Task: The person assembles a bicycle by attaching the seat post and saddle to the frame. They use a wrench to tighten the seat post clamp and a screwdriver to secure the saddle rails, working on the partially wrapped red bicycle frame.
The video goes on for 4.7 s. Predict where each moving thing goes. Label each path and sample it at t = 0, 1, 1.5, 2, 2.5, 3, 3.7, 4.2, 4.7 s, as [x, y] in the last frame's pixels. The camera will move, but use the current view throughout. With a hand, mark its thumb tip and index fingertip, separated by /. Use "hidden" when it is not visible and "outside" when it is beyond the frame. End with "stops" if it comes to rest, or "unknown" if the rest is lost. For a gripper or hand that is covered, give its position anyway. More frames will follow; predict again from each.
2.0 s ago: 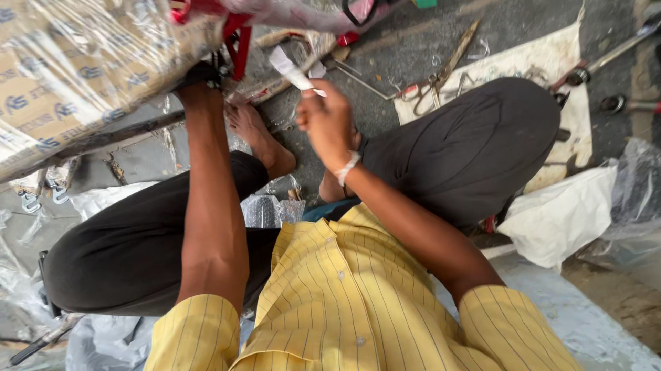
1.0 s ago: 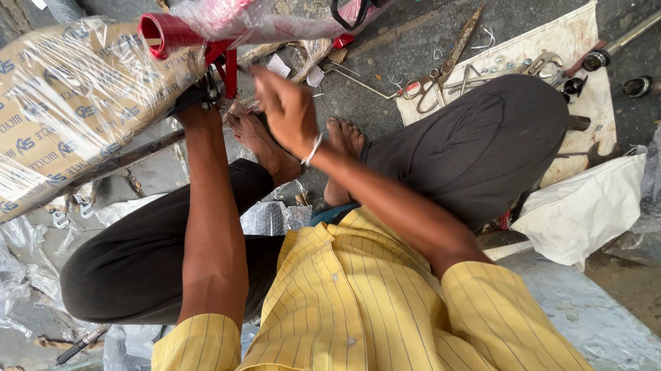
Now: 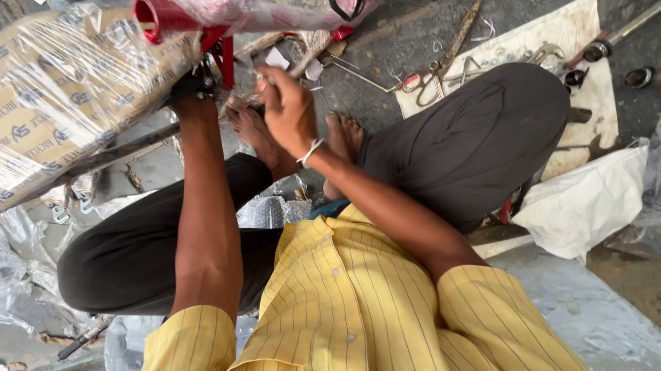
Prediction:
red bicycle frame in plastic wrap: [227, 14] [214, 22] [213, 30] [220, 36] [223, 29] [220, 28] [224, 34] [222, 27] [227, 27]
cardboard-wrapped rear carrier: [83, 88] [73, 80] [63, 87] [70, 93] [75, 89] [79, 87] [90, 87] [85, 80] [74, 75]
small silver open-ended spanner: [254, 71] [237, 28] [250, 44] [250, 61] [249, 77] [246, 75] [259, 62] [243, 73] hidden
left hand: [181, 64]/[177, 55] [181, 70]/[174, 60] [134, 94]/[135, 74] [127, 90]/[144, 63] [121, 89]/[139, 62] [122, 86]/[143, 59] [129, 83]/[141, 59] [131, 83]/[145, 60] [171, 103]/[164, 88]
right hand: [265, 81]/[260, 70] [243, 26]/[244, 25] [263, 50]/[259, 45] [251, 37]/[249, 43] [255, 76]/[249, 63] [259, 96]/[253, 76] [269, 67]/[264, 59] [253, 88]/[249, 67] [254, 17]/[249, 26]

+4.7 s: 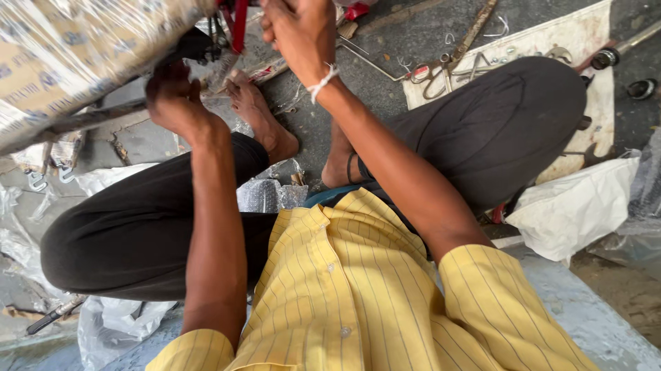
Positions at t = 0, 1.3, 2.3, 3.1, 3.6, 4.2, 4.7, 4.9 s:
red bicycle frame in plastic wrap: [238, 8] [242, 26] [238, 15] [244, 26] [255, 34] [255, 43] [255, 55] [274, 49]
cardboard-wrapped rear carrier: [72, 46] [100, 74] [98, 62] [113, 70] [103, 74] [67, 125] [94, 98] [170, 60]
small silver open-ended spanner: hidden [259, 73] [256, 69] [314, 71] [360, 103] [358, 96] hidden hidden
left hand: [174, 84]/[167, 68] [189, 43]/[193, 37] [184, 46]/[189, 38] [180, 54]/[186, 46] [156, 79]/[161, 69] [186, 79]/[197, 77] [158, 98]/[160, 81] [196, 76]/[202, 63]
right hand: outside/[264, 8] [263, 82]/[258, 55] [264, 78]/[257, 55] [323, 81]/[321, 78] [370, 95]/[366, 101] [368, 92]/[374, 88] [340, 95]/[346, 93] [412, 116]/[410, 106]

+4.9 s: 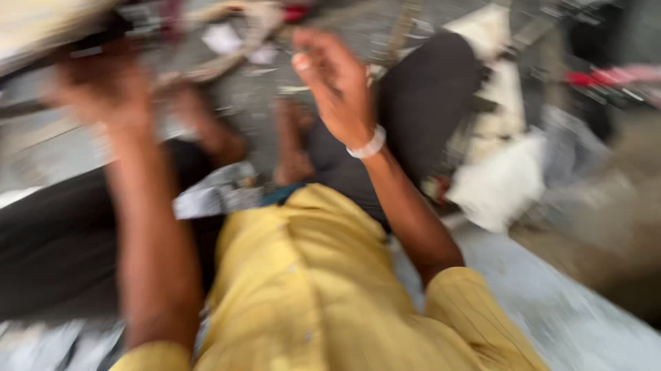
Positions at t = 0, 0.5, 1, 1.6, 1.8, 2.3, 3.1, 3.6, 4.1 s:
red bicycle frame in plastic wrap: [174, 15] outside outside outside outside [157, 17] [152, 24] stops
cardboard-wrapped rear carrier: [41, 23] hidden hidden outside outside outside outside outside outside
pliers with pink-red handles: hidden [410, 142] [431, 119] [494, 48] [263, 68] [200, 39] [191, 42] [195, 45] [328, 65]
right hand: [315, 71]/[313, 63] [440, 118]/[439, 121] [401, 131]/[405, 132] [454, 98]/[465, 62] [285, 95]/[266, 84] [198, 53]/[192, 54] [202, 64]/[195, 70] [204, 63]/[199, 66] [329, 44]/[332, 45]

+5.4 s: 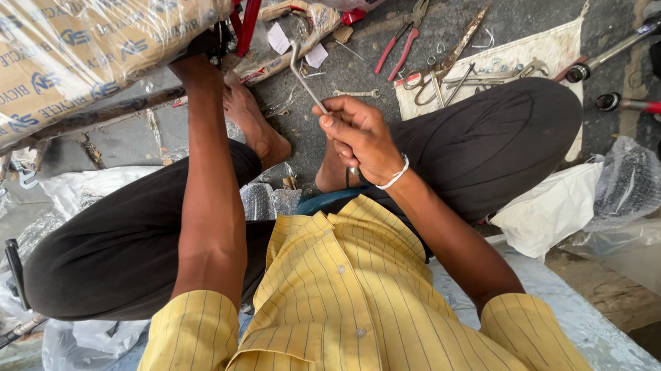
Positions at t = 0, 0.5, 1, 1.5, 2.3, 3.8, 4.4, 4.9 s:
red bicycle frame in plastic wrap: [246, 15] [242, 26] [240, 26] [241, 33] [238, 41] outside outside outside
cardboard-wrapped rear carrier: [88, 52] [84, 60] [86, 60] [83, 64] [104, 70] [59, 50] [47, 83] [88, 76]
bent metal socket wrench: [318, 101] [310, 82] [272, 63] [318, 60] [271, 62] [416, 80] hidden hidden
left hand: [188, 34]/[191, 31] [186, 30]/[190, 26] [183, 29]/[188, 24] [182, 33]/[187, 27] [181, 39]/[188, 33] [156, 65]/[167, 54] [187, 57]/[195, 52] [203, 41]/[183, 37]
right hand: [328, 117]/[315, 113] [317, 100]/[309, 97] [277, 73]/[276, 57] [285, 48]/[297, 62] [292, 86]/[286, 71] [378, 86]/[379, 80] [404, 67]/[408, 61] [369, 82]/[373, 72]

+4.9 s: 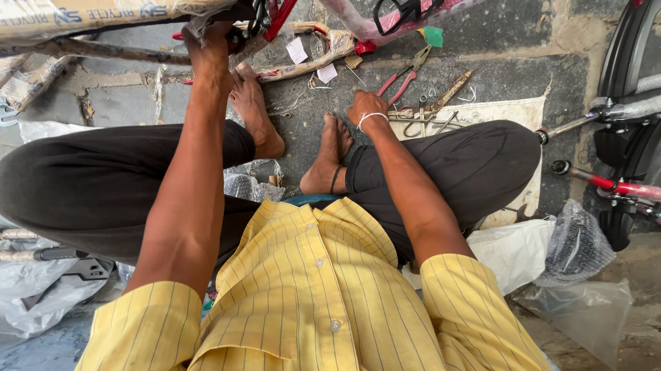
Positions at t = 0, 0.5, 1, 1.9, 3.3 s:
red bicycle frame in plastic wrap: [310, 8] outside outside outside outside
cardboard-wrapped rear carrier: [98, 12] outside outside outside outside
small silver open-ended spanner: hidden hidden [280, 71] [239, 48] [350, 100]
left hand: [222, 21]/[202, 14] [206, 31]/[199, 34] [216, 5]/[231, 9] outside/[228, 26] outside
right hand: [354, 105]/[359, 99] [383, 104]/[385, 99] [301, 83]/[299, 76] [259, 51]/[262, 44] [359, 100]/[363, 95]

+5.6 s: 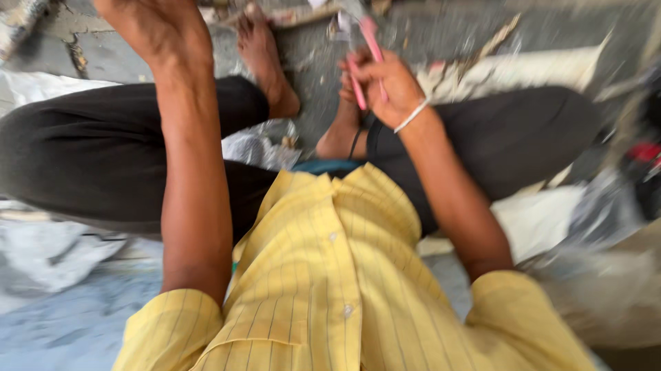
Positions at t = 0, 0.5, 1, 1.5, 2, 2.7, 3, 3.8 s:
pliers with pink-red handles: [367, 52] [327, 45] [332, 41] [328, 39] [354, 25] [426, 43] [483, 57] hidden
right hand: [360, 67]/[354, 54] [321, 22]/[310, 32] [323, 20]/[310, 34] [322, 40]/[308, 32] [353, 47]/[343, 32] outside outside outside

